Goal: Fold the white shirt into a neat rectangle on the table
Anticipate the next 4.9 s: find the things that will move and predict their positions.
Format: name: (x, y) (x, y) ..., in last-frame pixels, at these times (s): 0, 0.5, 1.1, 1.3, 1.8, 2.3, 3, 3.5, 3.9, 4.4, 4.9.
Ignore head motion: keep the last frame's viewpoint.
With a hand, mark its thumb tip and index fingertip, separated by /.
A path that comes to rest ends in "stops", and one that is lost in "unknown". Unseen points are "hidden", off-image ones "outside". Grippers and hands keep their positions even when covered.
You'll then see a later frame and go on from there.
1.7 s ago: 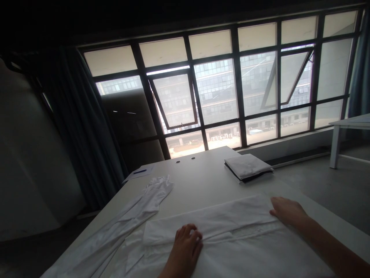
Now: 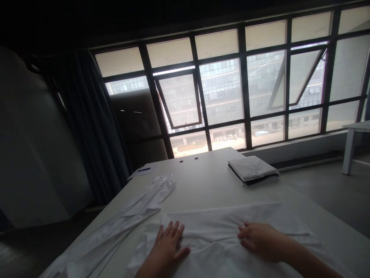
white shirt: (231, 246) (260, 242) (259, 243) (260, 244) (256, 242) (258, 241) (270, 242) stops
left hand: (188, 250)/(184, 226) (204, 255)/(195, 229) (177, 221)/(173, 229) (179, 225)/(175, 230) (172, 230)/(177, 232) (184, 209)/(191, 212) outside unknown
right hand: (243, 242)/(241, 243) (237, 231)/(234, 218) (227, 252)/(222, 226) (227, 251)/(222, 226) (220, 266)/(210, 227) (209, 220)/(206, 213) (238, 247)/(239, 239) (230, 265)/(230, 269) (242, 268)/(237, 270) (251, 276)/outside outside

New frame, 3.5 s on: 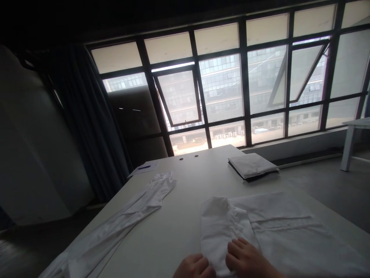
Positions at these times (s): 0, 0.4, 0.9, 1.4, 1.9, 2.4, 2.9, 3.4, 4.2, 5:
white shirt: (271, 238) (272, 238) (273, 238) (272, 237) (271, 238) (265, 237) (267, 237) (267, 239) (265, 237) (259, 235)
right hand: (232, 260)/(231, 263) (243, 263)/(239, 265) (252, 270)/(246, 277) (259, 277)/outside outside/(216, 242) (234, 244)/(229, 238) (220, 204)/(221, 208) (221, 209)/(222, 210) (221, 208)/(221, 210) (201, 260)/(203, 254)

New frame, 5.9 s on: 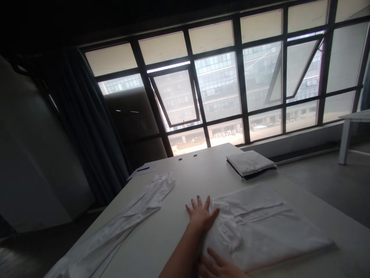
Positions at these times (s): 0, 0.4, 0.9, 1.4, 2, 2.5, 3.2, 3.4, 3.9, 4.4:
white shirt: (253, 230) (254, 230) (254, 230) (255, 231) (253, 230) (250, 227) (242, 231) (234, 230) (221, 232) (221, 233)
left hand: (218, 209)/(208, 197) (209, 194)/(207, 192) (208, 197)/(208, 200) (208, 197)/(207, 198) (212, 198)/(212, 199) (217, 229)/(213, 208) (228, 275)/(227, 234) (223, 270)/(219, 238) (215, 247)/(212, 220) (215, 247)/(207, 216)

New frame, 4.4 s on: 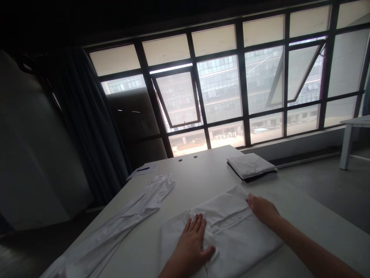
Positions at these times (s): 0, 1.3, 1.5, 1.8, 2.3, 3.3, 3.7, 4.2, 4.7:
white shirt: (221, 236) (236, 226) (242, 228) (248, 228) (231, 234) (229, 237) (231, 240) (233, 240) (235, 242)
left hand: (214, 250)/(207, 219) (242, 254)/(226, 206) (255, 253)/(234, 205) (246, 237)/(234, 203) (198, 227)/(200, 226) (202, 198)/(202, 206) (203, 205)/(203, 211) (204, 204)/(205, 212) (206, 211)/(206, 208)
right hand: (249, 200)/(252, 202) (244, 178)/(241, 181) (241, 179)/(239, 181) (244, 177)/(243, 179) (216, 197)/(217, 195) (230, 193)/(229, 195) (229, 197)/(239, 205) (237, 197)/(241, 205) (237, 202)/(242, 208)

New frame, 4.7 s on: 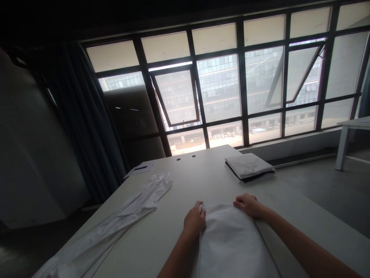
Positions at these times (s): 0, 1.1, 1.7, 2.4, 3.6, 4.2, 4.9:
white shirt: (231, 242) (232, 244) (230, 243) (205, 228) (209, 216) stops
left hand: (203, 211)/(203, 208) (205, 213)/(205, 212) (202, 212)/(201, 213) (189, 203)/(190, 204) (223, 245)/(223, 244) (214, 253)/(212, 254) (214, 271)/(214, 260)
right hand: (234, 202)/(239, 208) (234, 204)/(237, 206) (215, 233)/(212, 214) (228, 251)/(213, 222) (245, 214)/(239, 210) (244, 215)/(237, 212) (243, 214)/(240, 216)

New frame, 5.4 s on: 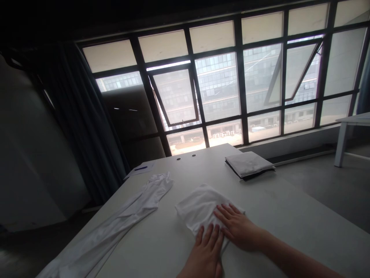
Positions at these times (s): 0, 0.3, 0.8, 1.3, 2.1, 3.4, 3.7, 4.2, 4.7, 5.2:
white shirt: (208, 216) (214, 225) (216, 231) (219, 233) (226, 235) (226, 234) (227, 235) (213, 229) stops
left hand: (218, 263)/(224, 234) (217, 254)/(217, 254) (218, 261)/(211, 228) (218, 257)/(216, 243) (224, 275)/(220, 234) (225, 275)/(221, 236) (225, 277)/(221, 236) (217, 255)/(210, 223) (225, 270)/(222, 231) (221, 275)/(218, 235)
right hand: (222, 231)/(213, 213) (225, 245)/(222, 235) (219, 228)/(216, 210) (227, 241)/(233, 234) (229, 199)/(228, 199) (227, 196)/(226, 201) (228, 199)/(229, 202) (230, 203)/(235, 207) (236, 203)/(233, 203) (220, 224)/(216, 208)

